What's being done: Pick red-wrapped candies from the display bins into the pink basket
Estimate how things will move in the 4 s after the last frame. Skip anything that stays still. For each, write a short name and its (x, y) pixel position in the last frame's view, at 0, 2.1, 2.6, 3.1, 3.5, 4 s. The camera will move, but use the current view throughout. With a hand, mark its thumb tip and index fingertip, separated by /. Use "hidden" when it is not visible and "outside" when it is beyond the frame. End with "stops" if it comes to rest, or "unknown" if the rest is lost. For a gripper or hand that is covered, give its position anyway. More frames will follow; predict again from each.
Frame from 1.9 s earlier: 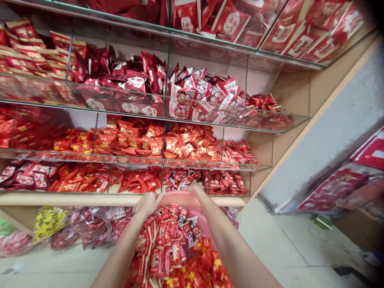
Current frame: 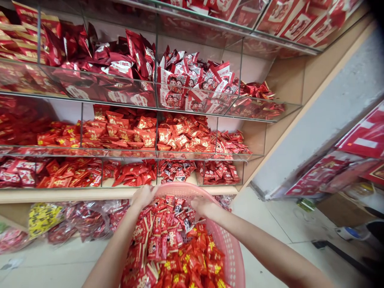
pink plastic basket: (181, 240) (174, 229) (179, 232) (168, 226) (171, 228) (179, 231)

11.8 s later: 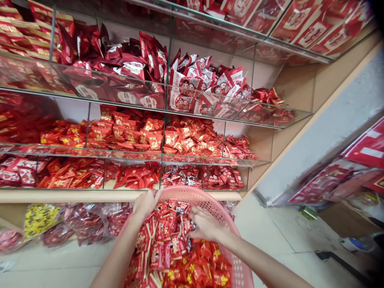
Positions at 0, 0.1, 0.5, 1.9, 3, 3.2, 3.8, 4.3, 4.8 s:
red candy with a white edge: hidden hidden hidden hidden hidden (192, 176) (192, 208) (188, 217) hidden
right hand: (187, 237)/(189, 221) (186, 240)/(189, 225) (186, 211)/(188, 197) (194, 191)/(188, 180) (191, 181)/(191, 183) (191, 175)/(192, 178) (187, 200)/(195, 206) (187, 205)/(187, 205) (183, 226)/(182, 222)

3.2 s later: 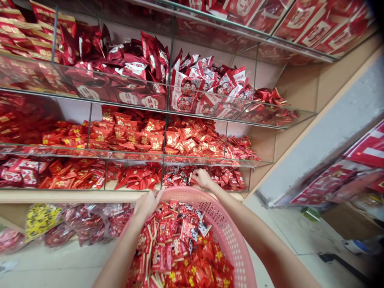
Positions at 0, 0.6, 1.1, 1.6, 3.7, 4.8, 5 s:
red candy with a white edge: (193, 177) (194, 209) (189, 218) hidden (190, 229) stops
right hand: (192, 175)/(193, 179) (189, 201)/(197, 207) (189, 206)/(188, 206) (185, 227)/(184, 223) (183, 188)/(192, 173) (188, 190)/(190, 182) (189, 187)/(191, 181)

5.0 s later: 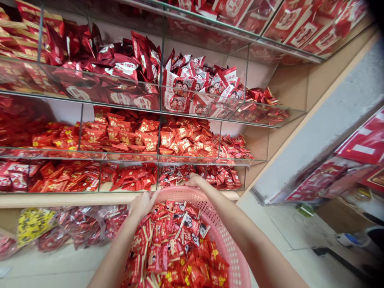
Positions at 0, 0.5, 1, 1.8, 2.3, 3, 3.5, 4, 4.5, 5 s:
pink plastic basket: (181, 242) (182, 250) (182, 253) (180, 246) (182, 242) stops
right hand: (185, 187)/(188, 181) (183, 206)/(178, 190) (186, 206)/(185, 197) (176, 214)/(180, 204) (182, 167)/(185, 165) (181, 172)/(183, 166) (183, 180)/(180, 171) (186, 189)/(185, 171) (186, 180)/(185, 167) (186, 190)/(180, 177)

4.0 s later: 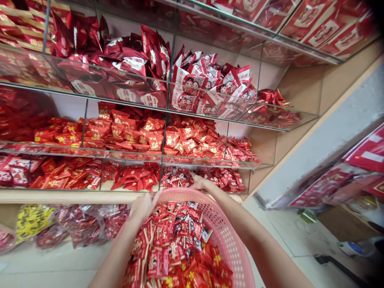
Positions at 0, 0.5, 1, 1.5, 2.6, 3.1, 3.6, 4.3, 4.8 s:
right hand: (188, 191)/(187, 171) (189, 181)/(187, 168) (189, 191)/(182, 178) (188, 191)/(184, 179) (189, 188)/(186, 179) (192, 183)/(191, 173) (187, 227)/(185, 213) (179, 210)/(180, 200) (193, 182)/(190, 177)

